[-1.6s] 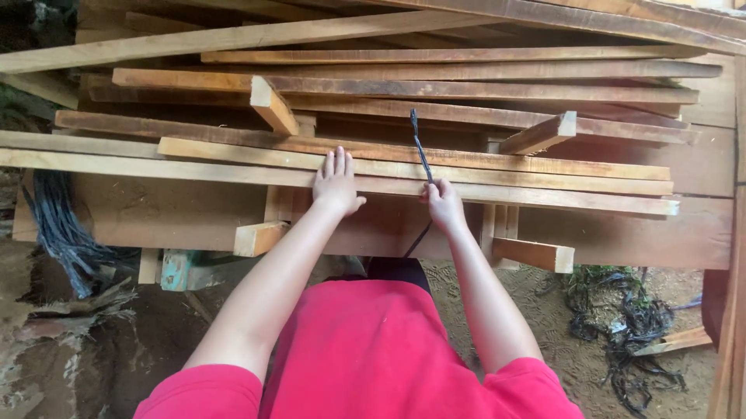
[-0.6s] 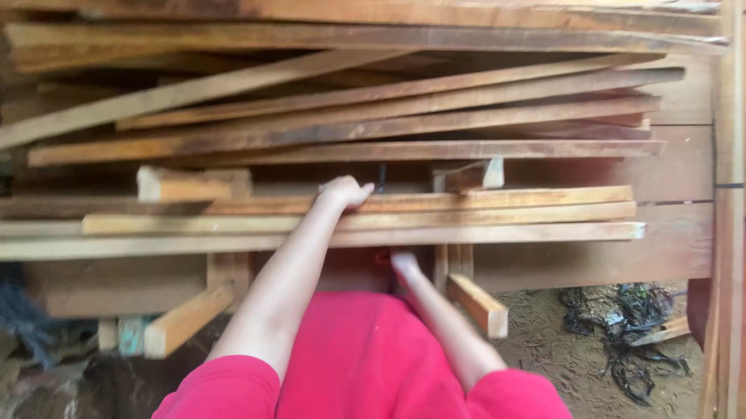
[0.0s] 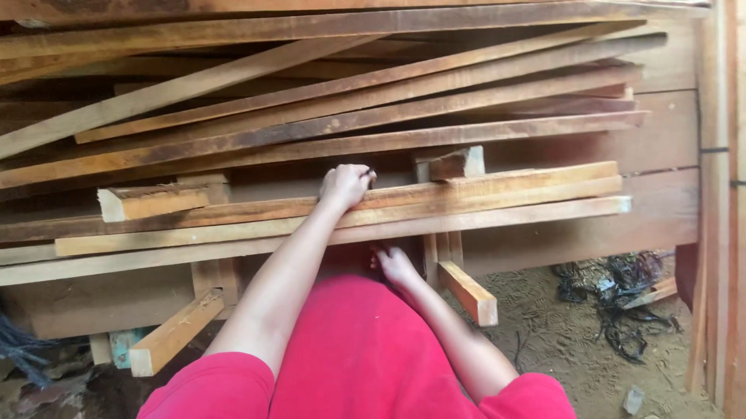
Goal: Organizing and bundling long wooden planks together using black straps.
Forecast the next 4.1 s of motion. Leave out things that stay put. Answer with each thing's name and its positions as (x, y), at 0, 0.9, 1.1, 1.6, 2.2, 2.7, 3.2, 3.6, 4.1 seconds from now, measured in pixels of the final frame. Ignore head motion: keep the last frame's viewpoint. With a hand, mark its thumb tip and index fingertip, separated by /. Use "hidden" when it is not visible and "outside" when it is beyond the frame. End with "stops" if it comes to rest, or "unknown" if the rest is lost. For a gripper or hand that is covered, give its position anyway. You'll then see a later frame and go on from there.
black plastic strap: (371, 175) (376, 207) (361, 184) (358, 181) (366, 186) (367, 188) (372, 182) (365, 186) (364, 187)
left hand: (371, 179)/(374, 176) (355, 179)/(359, 181) (358, 177)/(361, 180) (366, 173)/(359, 185) (355, 184)/(360, 180) (354, 172)/(352, 171) (379, 171)/(376, 181) (358, 156)/(364, 170) (360, 169)/(360, 179)
right hand: (372, 250)/(370, 260) (380, 176)/(370, 178) (360, 199)/(359, 188) (358, 190)/(358, 193) (368, 188)/(359, 177) (365, 186)/(356, 176) (364, 186)/(361, 184) (357, 188)/(351, 184) (367, 180)/(357, 180)

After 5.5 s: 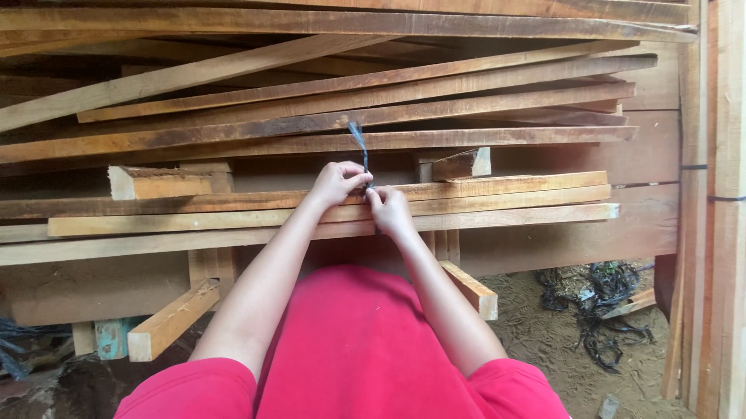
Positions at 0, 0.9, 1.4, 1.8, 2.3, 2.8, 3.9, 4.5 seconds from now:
left hand: (370, 179)/(368, 178) (376, 174)/(372, 177) (374, 173)/(376, 183) (380, 180)/(383, 185) (379, 192)/(377, 189) (376, 187)/(374, 191) (370, 176)/(376, 181) (368, 160)/(373, 166)
right hand: (366, 194)/(367, 201) (370, 208)/(377, 220) (371, 208)/(376, 221) (369, 196)/(367, 211) (366, 209)/(368, 217) (364, 209)/(369, 217) (370, 211)/(372, 220) (380, 186)/(368, 187)

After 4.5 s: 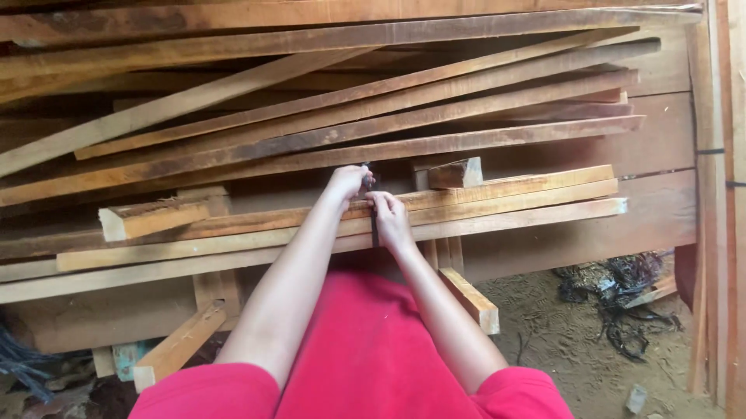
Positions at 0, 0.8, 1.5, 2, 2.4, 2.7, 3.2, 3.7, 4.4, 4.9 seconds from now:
left hand: (363, 168)/(369, 174) (359, 204)/(371, 191) (370, 201)/(371, 197) (369, 203)/(371, 200) (369, 203)/(369, 199) (371, 201)/(371, 198) (375, 202)/(375, 196) (368, 196)/(367, 197) (373, 188)/(370, 185) (316, 178)/(317, 174)
right hand: (375, 196)/(363, 198) (366, 198)/(363, 202) (366, 206)/(375, 200) (372, 205)/(368, 196) (372, 203)/(370, 198) (373, 205)/(375, 206) (365, 207)/(374, 210) (372, 203)/(373, 203) (371, 222)/(375, 229) (356, 204)/(367, 215)

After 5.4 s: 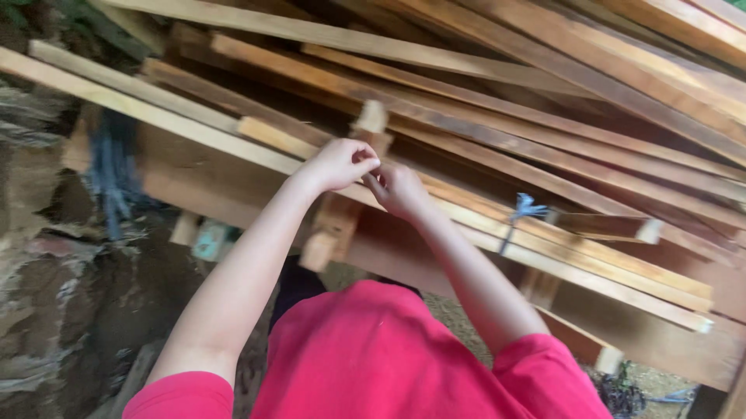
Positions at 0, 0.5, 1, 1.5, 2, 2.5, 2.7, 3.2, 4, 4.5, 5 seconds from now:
black plastic strap: hidden hidden (105, 165) (94, 165) (162, 153) (341, 153) (345, 166) (365, 183) (359, 194) (323, 171) (319, 149)
left hand: (374, 166)/(375, 164) (175, 148)/(178, 146) (106, 164)/(98, 164) (109, 173)/(114, 173) (134, 184)/(136, 169) (142, 179)/(137, 164) (205, 168)/(205, 160) (281, 175)/(297, 161) (300, 197)/(303, 197) (302, 163)/(306, 163) (308, 145)/(306, 154)
right hand: (368, 179)/(375, 183) (171, 160)/(184, 159) (89, 157)/(80, 151) (65, 141)/(85, 155) (130, 115)/(123, 112) (307, 100)/(305, 95) (323, 95)/(322, 85) (294, 103)/(322, 125) (330, 129)/(340, 122) (344, 148)/(330, 136) (333, 132)/(332, 133)

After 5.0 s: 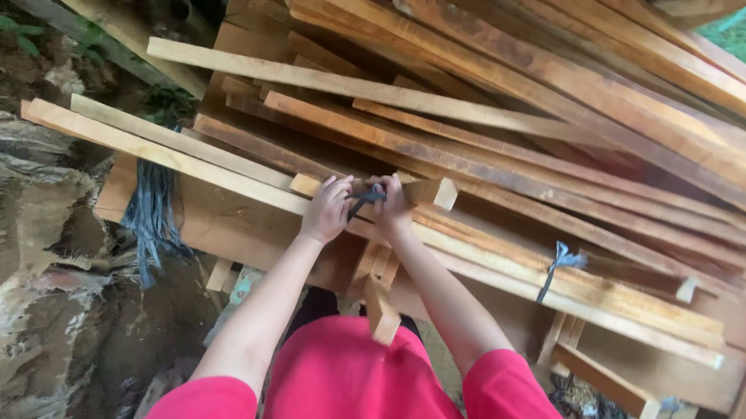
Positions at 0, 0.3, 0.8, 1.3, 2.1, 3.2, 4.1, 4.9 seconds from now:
black plastic strap: (361, 200) (363, 202) (364, 201) (364, 197) (354, 193) (345, 193) (355, 182) (351, 187)
left hand: (352, 197)/(347, 203) (355, 200)/(347, 201) (355, 199)/(347, 200) (353, 196)/(348, 193) (340, 191)/(343, 186) (346, 175)/(348, 175) (353, 170)/(357, 174) (358, 180)/(355, 176)
right hand: (376, 185)/(373, 184) (377, 185)/(377, 184) (374, 189)/(375, 186) (355, 220)/(372, 183) (374, 190)/(369, 182) (333, 209)/(334, 207) (367, 167)/(359, 177) (364, 187)/(358, 181)

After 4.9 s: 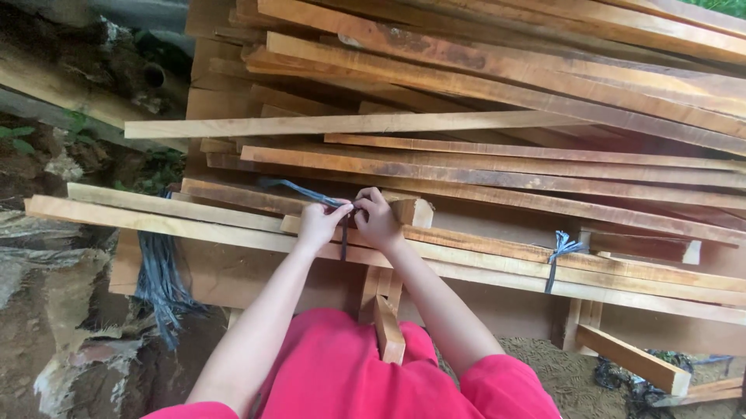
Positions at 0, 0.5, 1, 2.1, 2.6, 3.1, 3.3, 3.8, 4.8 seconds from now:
black plastic strap: (347, 215) (344, 215) (344, 211) (366, 224) (351, 232) (364, 218) (362, 216) (353, 224) (352, 226)
left hand: (353, 207)/(350, 203) (344, 203)/(342, 203) (336, 196)/(343, 197) (360, 238)/(353, 252) (355, 230)/(354, 227) (358, 224)/(354, 233) (351, 239)/(351, 241) (353, 241)/(353, 242) (345, 237)/(352, 233)
right hand: (360, 212)/(353, 208) (353, 216)/(347, 198) (351, 194)/(347, 201) (353, 198)/(357, 207) (354, 198)/(353, 202) (356, 195)/(358, 200) (354, 193)/(357, 200) (348, 207)/(349, 212) (351, 204)/(354, 209)

